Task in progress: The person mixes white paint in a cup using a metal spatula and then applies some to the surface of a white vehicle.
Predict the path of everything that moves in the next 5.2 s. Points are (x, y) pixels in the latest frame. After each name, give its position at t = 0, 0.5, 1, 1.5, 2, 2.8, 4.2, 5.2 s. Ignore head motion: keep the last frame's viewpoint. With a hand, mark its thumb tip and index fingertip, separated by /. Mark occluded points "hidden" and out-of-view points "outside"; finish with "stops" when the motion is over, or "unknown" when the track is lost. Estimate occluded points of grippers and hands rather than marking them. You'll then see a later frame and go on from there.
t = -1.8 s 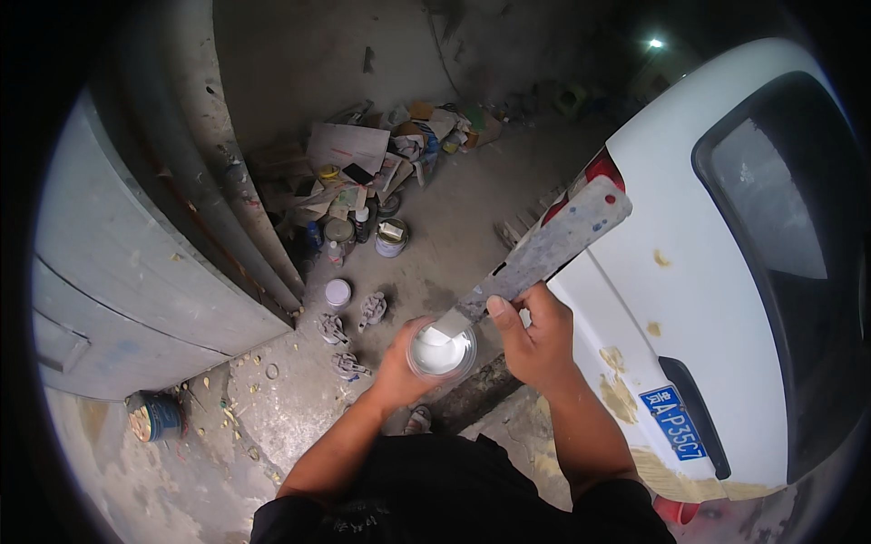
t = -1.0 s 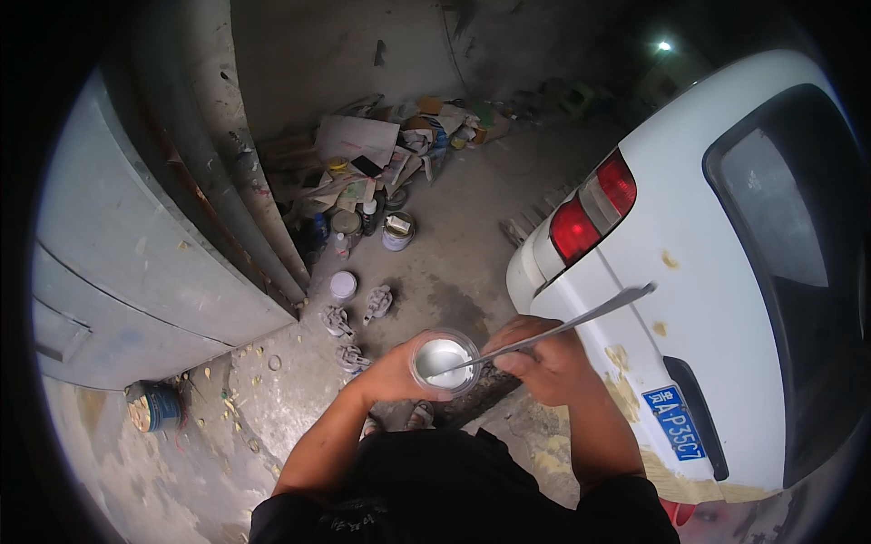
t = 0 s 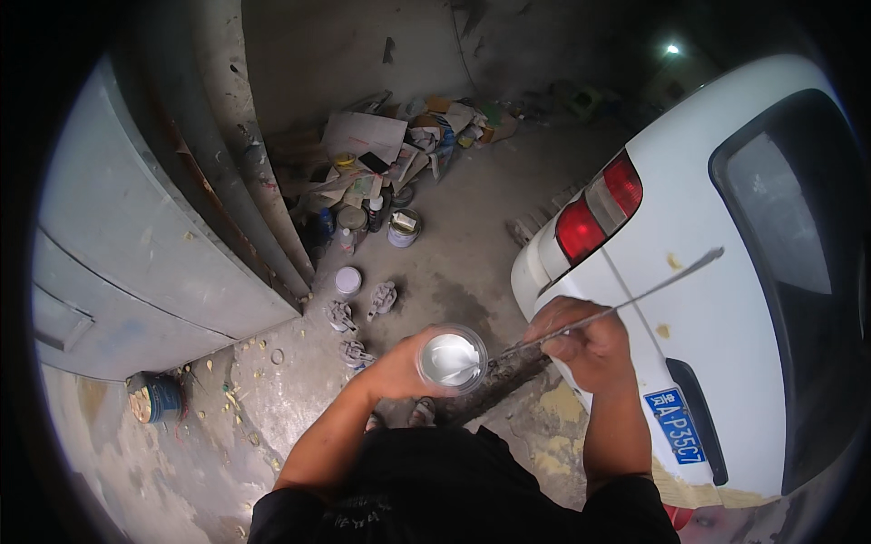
clear plastic cup of white paint: (450, 360) (454, 348) (452, 351) (444, 325) (465, 318) (500, 300) (574, 194) (583, 113)
long metal spatula: (592, 317) (562, 280) (586, 332) (570, 284) (603, 279) (604, 246) (648, 172) (626, 105)
left hand: (455, 393)/(460, 331) (463, 381)/(452, 317) (459, 390)/(456, 327) (460, 343)/(425, 294) (486, 338)/(453, 288) (511, 331)/(497, 276) (563, 196)/(591, 196) (569, 115)/(594, 119)
right hand: (540, 344)/(539, 338) (493, 335)/(497, 321) (534, 351)/(531, 338) (559, 294)/(558, 288) (644, 275)/(645, 269) (585, 259)/(587, 252) (621, 169)/(631, 167) (609, 138)/(626, 131)

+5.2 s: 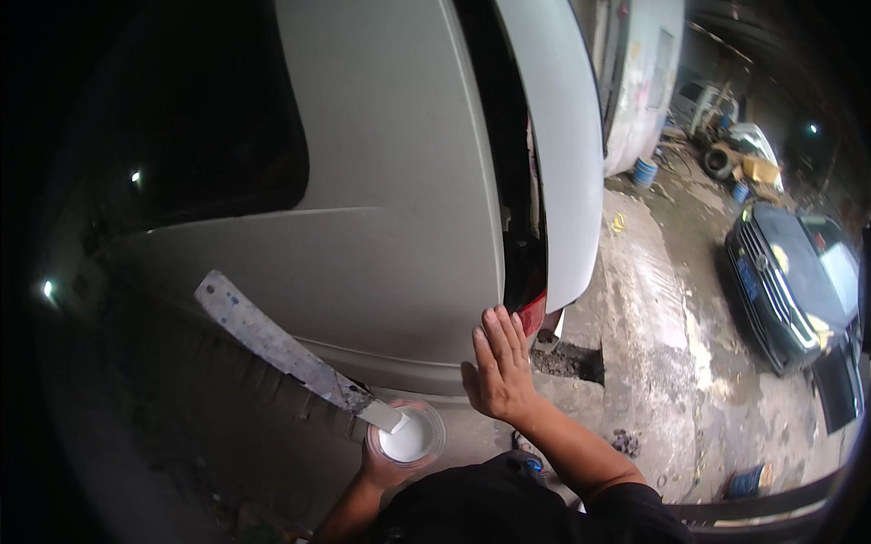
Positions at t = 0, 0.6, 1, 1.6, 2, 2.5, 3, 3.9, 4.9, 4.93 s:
clear plastic cup of white paint: (407, 435) (317, 439) (319, 432) (362, 413) (430, 379) (441, 297) (440, 262) (463, 266) (491, 277) (486, 274)
long metal spatula: (293, 356) (225, 373) (223, 373) (243, 345) (283, 305) (303, 193) (385, 92) (419, 68) (456, 71) (451, 68)
left hand: (440, 455)/(416, 409) (343, 463)/(321, 413) (345, 454)/(318, 404) (388, 445)/(358, 381) (446, 416)/(433, 344) (330, 199)/(342, 181) (378, 75)/(368, 79) (411, 30)/(405, 35) (447, 28)/(437, 36) (440, 27)/(430, 35)
right hand: (472, 359)/(481, 327) (355, 203)/(438, 143) (360, 128)/(457, 69) (436, 361)/(475, 320) (412, 406)/(448, 344) (421, 314)/(463, 272) (423, 290)/(474, 241) (440, 297)/(490, 244) (464, 307)/(510, 258) (459, 306)/(506, 256)

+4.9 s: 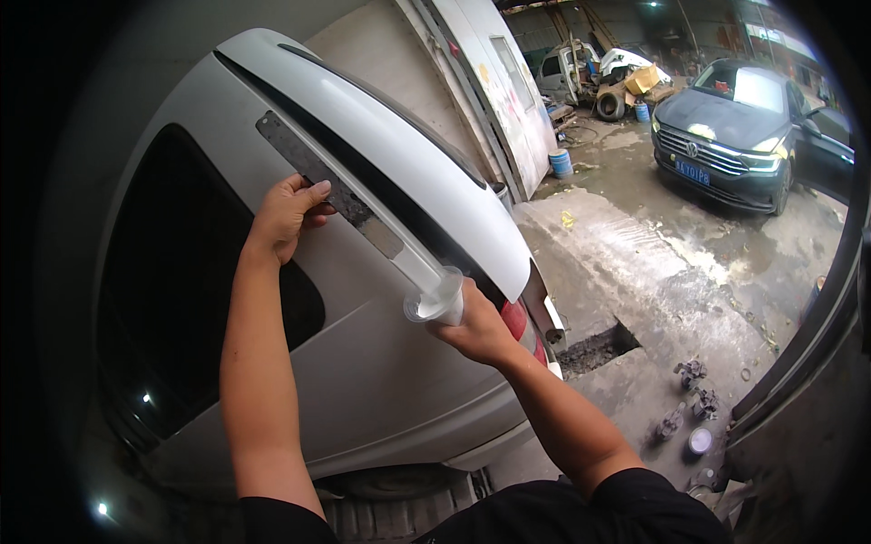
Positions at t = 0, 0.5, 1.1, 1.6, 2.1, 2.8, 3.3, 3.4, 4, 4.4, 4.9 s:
clear plastic cup of white paint: (435, 298) (422, 307) (426, 305) (422, 321) (438, 341) (447, 348) (453, 343) (455, 340) (451, 348) (448, 385) (453, 434)
long metal spatula: (346, 200) (332, 214) (336, 215) (336, 235) (353, 262) (368, 276) (370, 253) (371, 250) (370, 265) (359, 325) (372, 366)
left hand: (328, 182)/(326, 188) (311, 192)/(311, 197) (315, 194)/(313, 199) (324, 218)/(321, 224) (353, 259)/(346, 260) (350, 259)/(345, 261) (353, 235)/(348, 238) (355, 232)/(350, 236) (368, 258)/(361, 264) (372, 335)/(368, 336) (480, 465)/(437, 424)
right hand: (431, 325)/(441, 281) (421, 327)/(429, 282) (423, 329)/(433, 281) (423, 345)/(426, 292) (438, 363)/(443, 317) (447, 368)/(454, 325) (452, 364)/(456, 325) (453, 362)/(458, 325) (447, 374)/(452, 328) (447, 410)/(443, 359) (452, 460)/(443, 421)

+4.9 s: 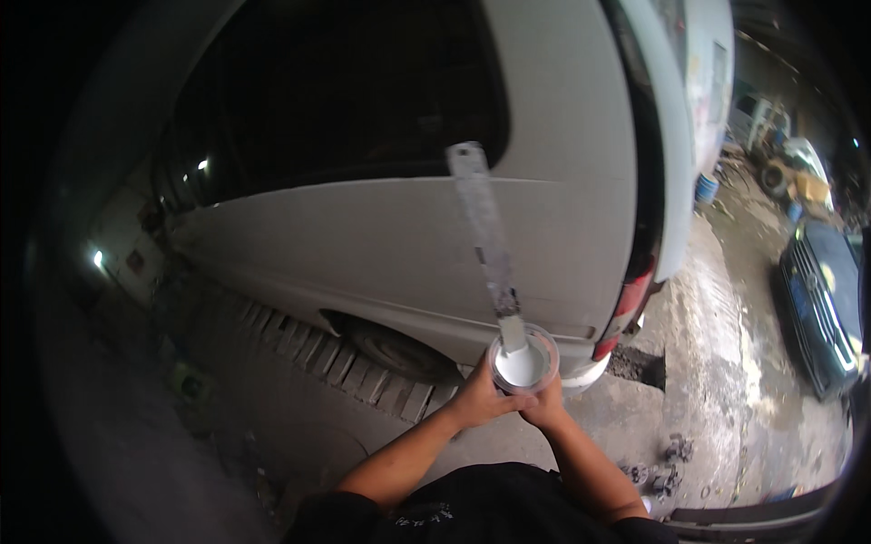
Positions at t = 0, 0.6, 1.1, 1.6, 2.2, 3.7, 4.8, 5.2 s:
clear plastic cup of white paint: (523, 360) (444, 422) (491, 428) (569, 426) (559, 404) (578, 349) (578, 381) (628, 413)
long metal spatula: (490, 245) (474, 319) (518, 395) (667, 355) (654, 342) (642, 324) (653, 354) (697, 381)
left hand: (531, 407)/(512, 340) (453, 446)/(451, 397) (499, 455)/(500, 403) (572, 450)/(577, 398) (566, 431)/(566, 379) (589, 364)/(561, 336) (587, 402)/(572, 362) (632, 433)/(631, 393)
right hand: (502, 384)/(522, 341) (459, 355)/(471, 346) (497, 407)/(501, 393) (625, 387)/(628, 375) (630, 359)/(631, 350) (670, 320)/(667, 317) (652, 358)/(651, 353) (684, 388)/(685, 379)

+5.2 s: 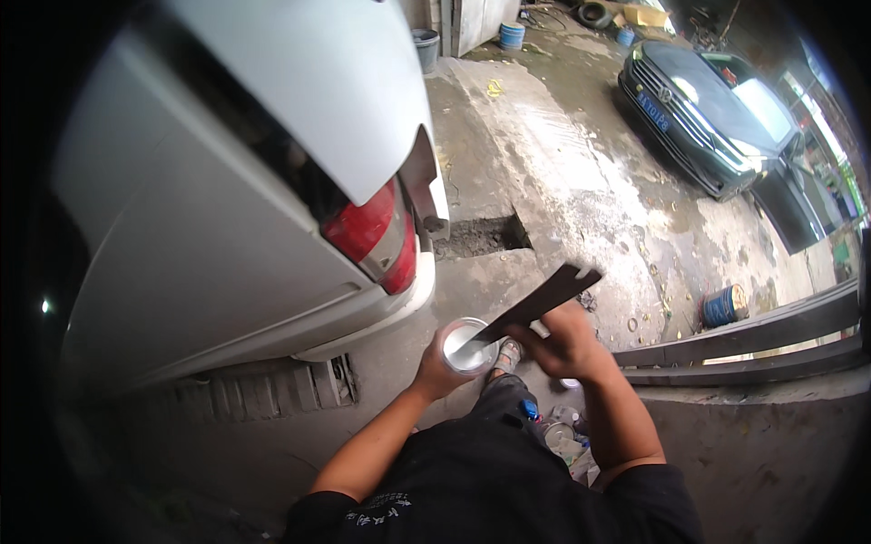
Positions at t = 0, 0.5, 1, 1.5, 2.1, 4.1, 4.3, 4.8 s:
clear plastic cup of white paint: (468, 347) (577, 266) (591, 182) (593, 127) (585, 79) outside outside outside
long metal spatula: (528, 310) (644, 181) (660, 135) (635, 66) (616, 28) outside outside outside
left hand: (486, 368)/(461, 321) (587, 289)/(573, 242) (606, 201)/(590, 166) (601, 140)/(589, 115) (594, 86)/(582, 74) outside outside outside
right hand: (509, 328)/(505, 317) (633, 205)/(634, 197) (647, 139)/(650, 134) (624, 74)/(625, 69) (608, 33)/(608, 32) outside outside outside

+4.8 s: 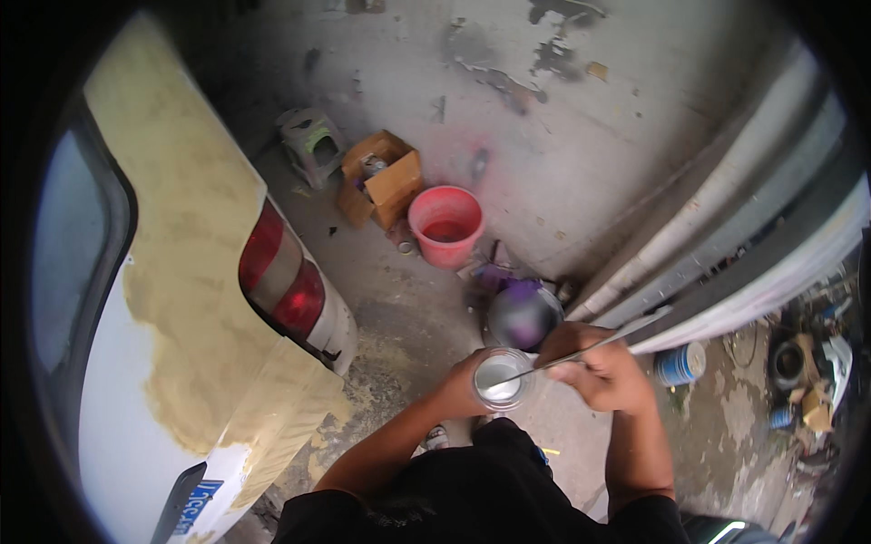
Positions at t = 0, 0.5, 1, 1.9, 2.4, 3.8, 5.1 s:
clear plastic cup of white paint: (502, 379) (456, 242) (381, 205) (293, 193) (271, 180) (288, 170) (251, 167)
long metal spatula: (574, 354) (498, 134) (395, 88) (260, 114) (223, 101) (230, 102) (189, 107)
left hand: (508, 405)/(506, 352) (480, 251)/(438, 224) (405, 207)/(360, 196) (309, 184)/(271, 204) (284, 165)/(254, 199) (311, 158)/(267, 181) (263, 148)/(246, 189)
right hand: (545, 373)/(548, 361) (491, 159)/(489, 154) (395, 99)/(393, 99) (262, 112)/(259, 119) (219, 80)/(214, 90) (250, 103)/(243, 107) (185, 75)/(179, 83)

